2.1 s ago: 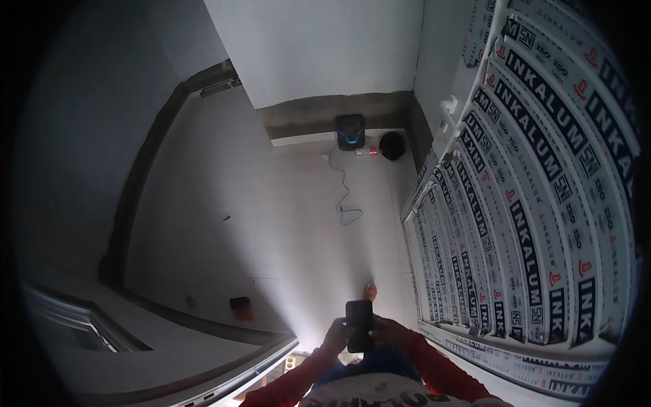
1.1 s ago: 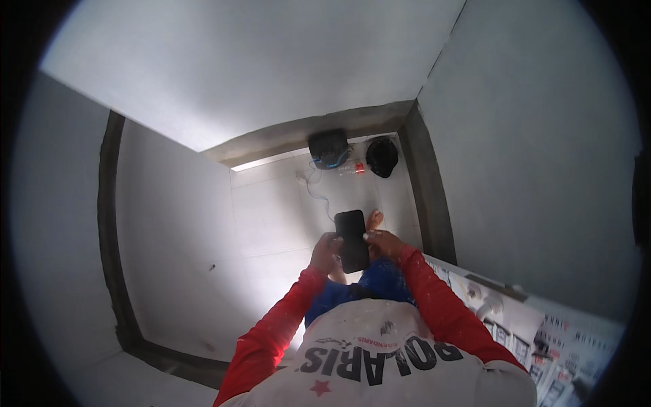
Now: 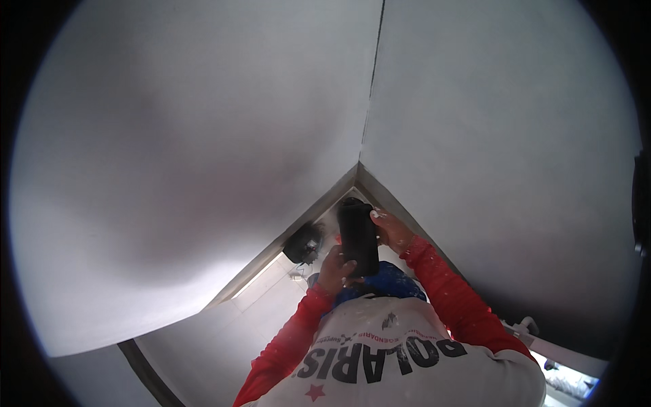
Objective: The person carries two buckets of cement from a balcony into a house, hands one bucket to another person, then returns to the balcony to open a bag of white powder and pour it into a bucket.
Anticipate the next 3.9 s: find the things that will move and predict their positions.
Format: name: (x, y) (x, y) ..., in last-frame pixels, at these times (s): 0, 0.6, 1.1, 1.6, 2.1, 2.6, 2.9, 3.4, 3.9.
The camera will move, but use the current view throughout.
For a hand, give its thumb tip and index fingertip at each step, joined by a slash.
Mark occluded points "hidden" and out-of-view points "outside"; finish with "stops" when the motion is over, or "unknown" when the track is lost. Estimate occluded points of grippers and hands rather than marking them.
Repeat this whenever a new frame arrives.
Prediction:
black smartphone: (359, 240) (355, 240) (356, 240) (360, 238) (361, 238) (362, 224) (363, 227) (351, 209) (353, 202)
black cap: (349, 207) (349, 207) (349, 207) (349, 207) (349, 207) (349, 207) (355, 219) (354, 258) (354, 258)
left hand: (354, 262)/(352, 248) (356, 262)/(353, 249) (356, 256)/(354, 242) (355, 255)/(352, 240) (357, 276)/(355, 269) (356, 261)/(350, 256) (373, 239)/(368, 229) (361, 291)/(357, 282) (371, 292)/(366, 290)
right hand: (374, 211)/(361, 214) (375, 215)/(365, 218) (377, 208)/(366, 213) (376, 208)/(366, 211) (385, 261)/(382, 253) (398, 258)/(396, 255) (389, 240)/(388, 235) (364, 210)/(361, 205) (359, 202)/(355, 195)

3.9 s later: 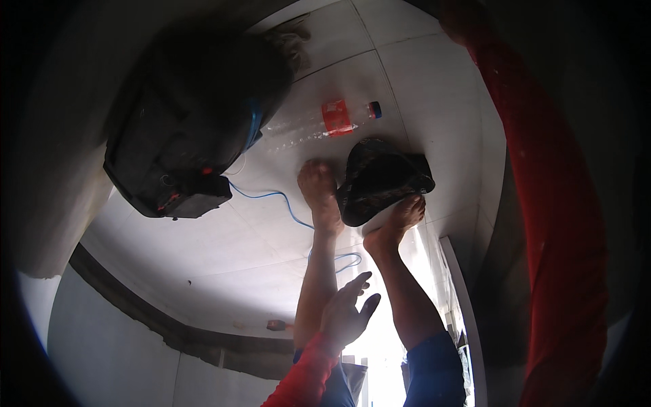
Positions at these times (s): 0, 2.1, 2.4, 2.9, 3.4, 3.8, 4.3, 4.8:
black smartphone: (427, 5) outside hidden hidden hidden hidden hidden hidden
left hand: (377, 296)/(368, 274) (358, 384)/(347, 374) (392, 380)/(388, 374) (449, 357)/(451, 352) (436, 370)/(439, 367) (440, 353)/(443, 348) (448, 370)/(447, 368) (466, 357)/(468, 353)
right hand: (441, 15)/outside (330, 371)/(326, 365) (314, 376)/(310, 372) (362, 385)/(357, 381) (362, 365)/(360, 362) (395, 381)/(394, 379) (407, 365)/(404, 363) (438, 370)/(438, 368)

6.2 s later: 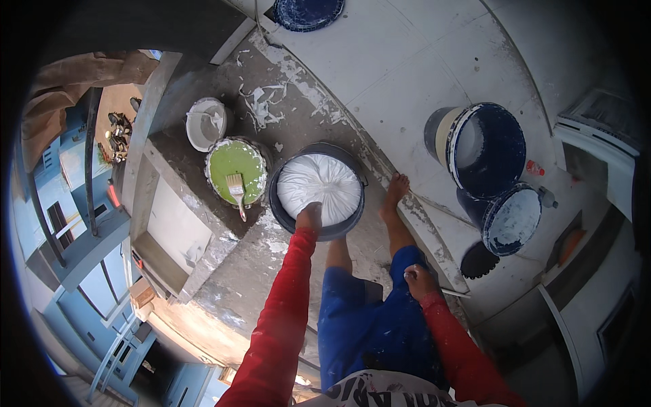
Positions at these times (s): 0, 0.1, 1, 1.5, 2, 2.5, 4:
left hand: (319, 208)/(319, 204) (321, 193)/(320, 188) (334, 200)/(326, 193) (331, 200)/(327, 192) (330, 200)/(329, 191) (329, 198)/(328, 190) (329, 194)/(332, 189)
right hand: (406, 274)/(408, 271) (402, 273)/(403, 270) (340, 199)/(336, 187) stops

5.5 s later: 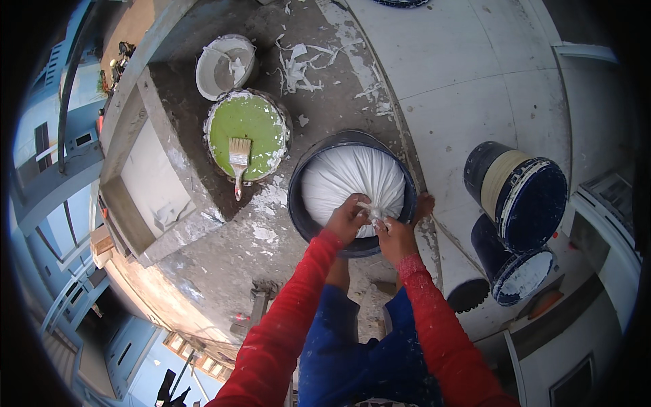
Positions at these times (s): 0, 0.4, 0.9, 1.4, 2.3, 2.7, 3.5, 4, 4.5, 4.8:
left hand: (366, 211)/(372, 204) (370, 218)/(377, 225) (368, 215)/(377, 222) (368, 214)/(375, 217) (365, 213)/(368, 201) (364, 214)/(366, 203) (362, 216)/(365, 204) (375, 217)/(368, 202) (368, 214)/(358, 205) (359, 215)/(358, 206)
right hand: (377, 222)/(382, 225) (379, 227)/(379, 235) (380, 230)/(380, 241) (377, 211)/(379, 221) (378, 214)/(378, 200) (373, 221)/(375, 210) (370, 220)/(376, 209) (384, 215)/(376, 205) (373, 210)/(364, 195) (374, 220)/(371, 208)

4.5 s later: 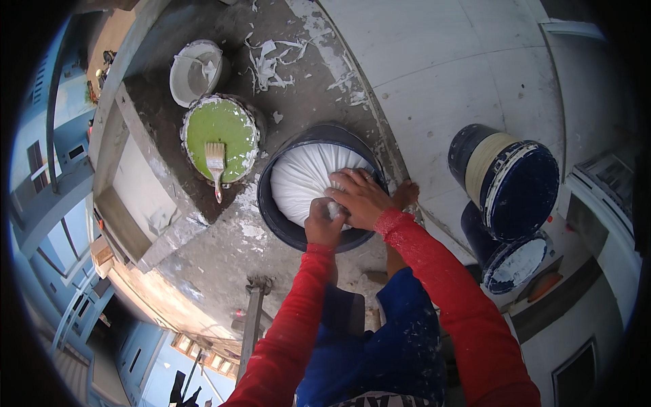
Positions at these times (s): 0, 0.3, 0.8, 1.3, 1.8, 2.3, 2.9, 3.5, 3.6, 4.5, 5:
left hand: (341, 209)/(331, 201) (332, 211)/(332, 202) (335, 207)/(338, 198) (335, 212)/(340, 199) (336, 209)/(337, 198) (335, 212)/(335, 198) (337, 210)/(336, 203) (330, 209)/(328, 205) (329, 208)/(329, 205) (328, 206)/(329, 206) (305, 218)/(309, 220)
right hand: (345, 206)/(334, 191) (347, 216)/(343, 204) (347, 210)/(349, 202) (349, 213)/(348, 205) (348, 213)/(347, 203) (350, 214)/(351, 206) (345, 215)/(347, 207) (338, 205)/(340, 203) (339, 205)/(341, 202) (339, 205)/(336, 202) (342, 215)/(344, 204)

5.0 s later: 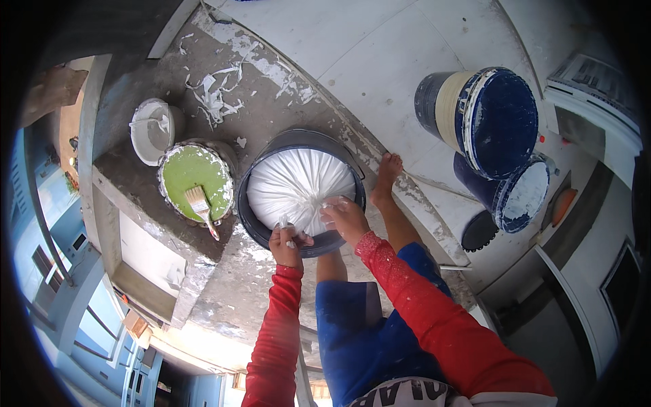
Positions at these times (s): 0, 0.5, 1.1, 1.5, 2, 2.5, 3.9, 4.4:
plastic bag of white material: (301, 190) (298, 194) (300, 191) (301, 194) (312, 191) (301, 193) (273, 169) (272, 167)
left hand: (292, 228)/(297, 229) (304, 239)/(312, 243) (319, 213)/(311, 208) (316, 222)/(322, 205) (324, 222)/(326, 207) (292, 233)/(288, 228) (255, 71)/(251, 74) (249, 72)/(243, 73)
right hand: (326, 213)/(325, 202) (329, 225)/(318, 220) (328, 216)/(322, 203) (353, 209)/(342, 197) (389, 189)/(382, 179) (337, 179)/(330, 170) (292, 186)/(279, 171) (294, 220)/(294, 217)

